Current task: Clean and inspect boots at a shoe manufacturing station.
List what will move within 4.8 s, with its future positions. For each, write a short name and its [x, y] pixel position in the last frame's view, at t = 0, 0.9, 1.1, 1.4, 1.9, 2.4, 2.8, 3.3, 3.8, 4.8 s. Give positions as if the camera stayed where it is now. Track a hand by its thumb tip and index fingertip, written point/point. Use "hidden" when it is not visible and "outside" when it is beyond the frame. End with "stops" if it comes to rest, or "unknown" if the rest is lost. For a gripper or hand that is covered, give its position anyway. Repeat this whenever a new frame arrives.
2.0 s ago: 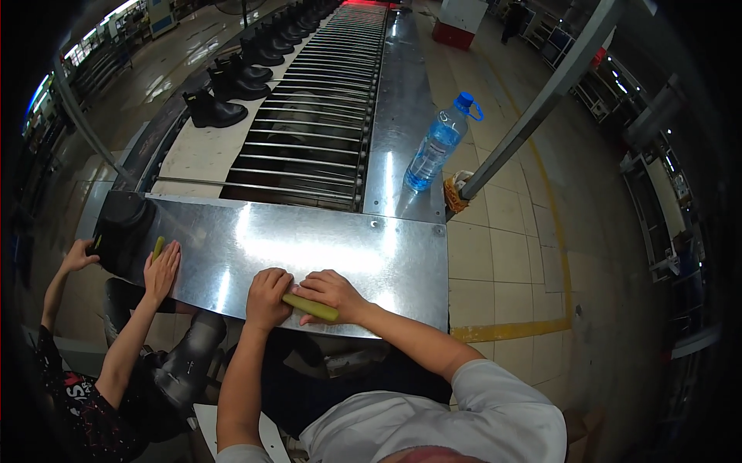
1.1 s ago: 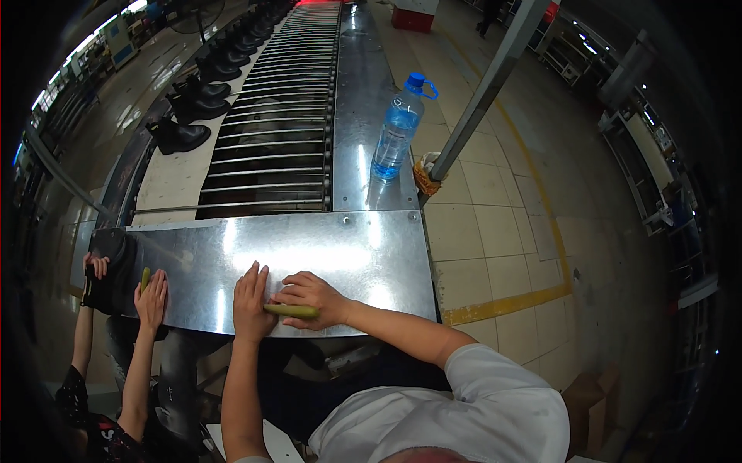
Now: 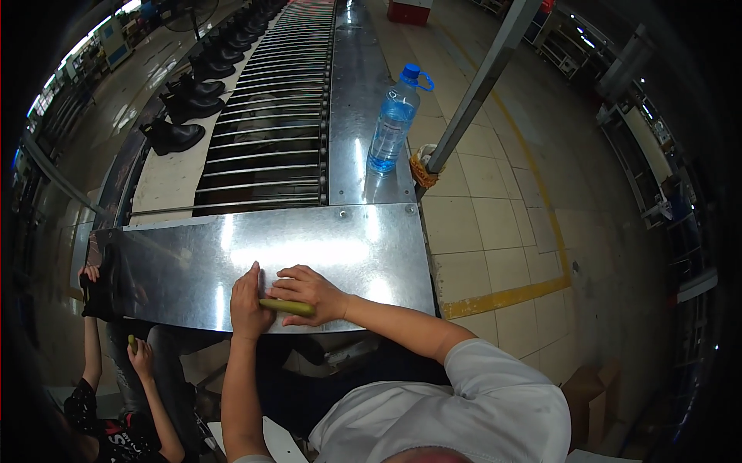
olive-green cleaning stick: [288, 307] [265, 284] [266, 283] [265, 283] [267, 283] [266, 276] [251, 276] [238, 298] [316, 219] [274, 267]
black leather ankle boot: [172, 137] [172, 137] [172, 137] [172, 137] [172, 137] [172, 137] [172, 137] [172, 137] [172, 137] [192, 146]
left hand: [268, 294]/[258, 267] [243, 279]/[240, 257] [245, 276]/[241, 255] [243, 277]/[241, 256] [241, 278]/[242, 259] [236, 279]/[239, 258] [234, 278]/[234, 258] [237, 280]/[235, 264] [306, 274]/[285, 246] [185, 129]/[166, 161]
right hand: [285, 321]/[270, 295] [546, 213]/[553, 228] [605, 227]/[669, 253] [534, 282]/[704, 336] [347, 262]/[369, 269] [337, 278]/[355, 285] [331, 275]/[341, 279] [321, 283]/[329, 280] [300, 219]/[299, 205] [272, 266]/[272, 256]

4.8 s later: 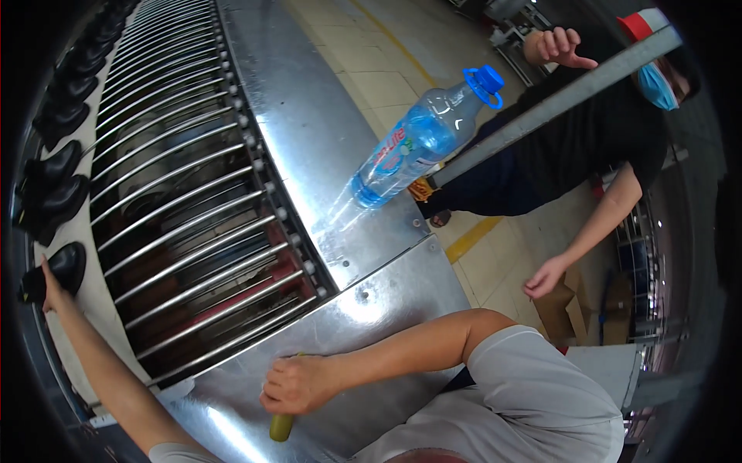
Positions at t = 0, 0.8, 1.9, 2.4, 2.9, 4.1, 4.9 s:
olive-green cleaning stick: [285, 405] [261, 393] [308, 359] [272, 389] [332, 388] [416, 407] [427, 357]
black leather ankle boot: [56, 275] hidden outside outside outside outside outside
right hand: [281, 404]/[272, 395] [267, 392]/[256, 391] [274, 356]/[259, 354] [234, 392]/[244, 394] [301, 387]/[307, 396] [393, 412]/[395, 414] [407, 366]/[384, 358]

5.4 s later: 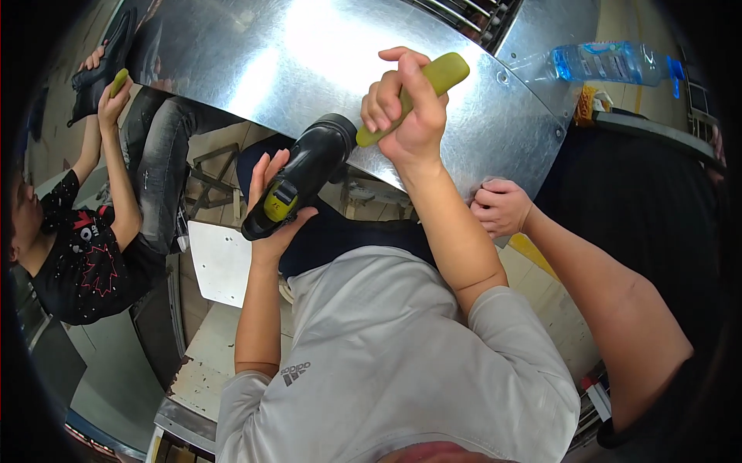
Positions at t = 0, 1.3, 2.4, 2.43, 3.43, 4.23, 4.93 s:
olive-green cleaning stick: [413, 100] [383, 77] [484, 99] [479, 94] [307, 45] [234, 46] [534, 127]
black leather ankle boot: [301, 174] [313, 183] [368, 157] [368, 158] [349, 146] [356, 130] [365, 138]
left hand: [322, 213]/[270, 154] [317, 207]/[307, 170] [371, 195]/[395, 173] [372, 196]/[395, 175] [392, 184]/[420, 177] [394, 169]/[423, 143] [372, 169]/[336, 131]
right hand: [409, 61]/[379, 61] [372, 45]/[357, 60] [467, 73]/[456, 76] [463, 71]/[452, 73] [274, 57]/[285, 59] [200, 64]/[216, 62] [523, 99]/[515, 96]

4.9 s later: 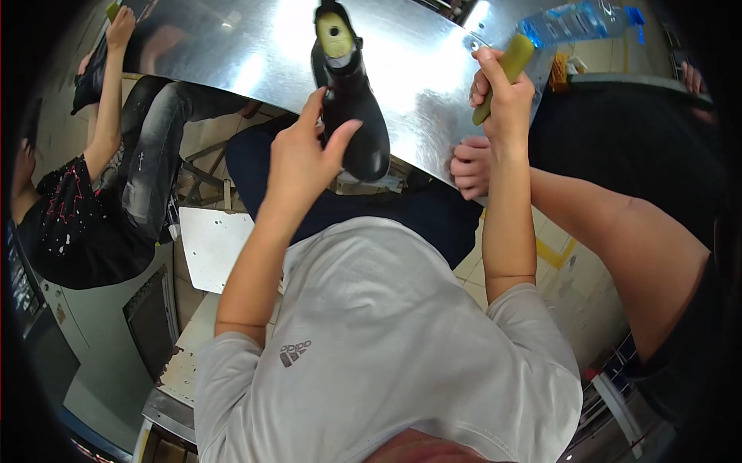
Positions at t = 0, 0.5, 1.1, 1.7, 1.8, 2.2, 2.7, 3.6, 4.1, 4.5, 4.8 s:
olive-green cleaning stick: [502, 80] [509, 94] [456, 88] [454, 62] [448, 53] [429, 48] [410, 26] [473, 80] [445, 40] [440, 46] [417, 63]
black leather ankle boot: [348, 98] [338, 72] [325, 68] [322, 70] [317, 70] [315, 65] [322, 67] [343, 54] [313, 84] [317, 93] [320, 87]
left hand: [355, 125]/[322, 95] [377, 133]/[392, 77] [403, 105]/[398, 51] [415, 103]/[393, 60] [414, 102]/[392, 59] [409, 101]/[388, 61] [411, 104]/[386, 64] [378, 105]/[369, 68] [280, 106]/[260, 64] [297, 132]/[284, 112] [324, 125]/[311, 113]
right hand: [487, 54]/[482, 56] [498, 65]/[489, 56] [471, 59]/[461, 65] [449, 31]/[449, 39] [441, 24]/[441, 33] [417, 22]/[414, 28] [389, 15]/[384, 17] [480, 53]/[462, 52] [453, 17]/[432, 31] [438, 22]/[419, 40] [421, 36]/[400, 55]

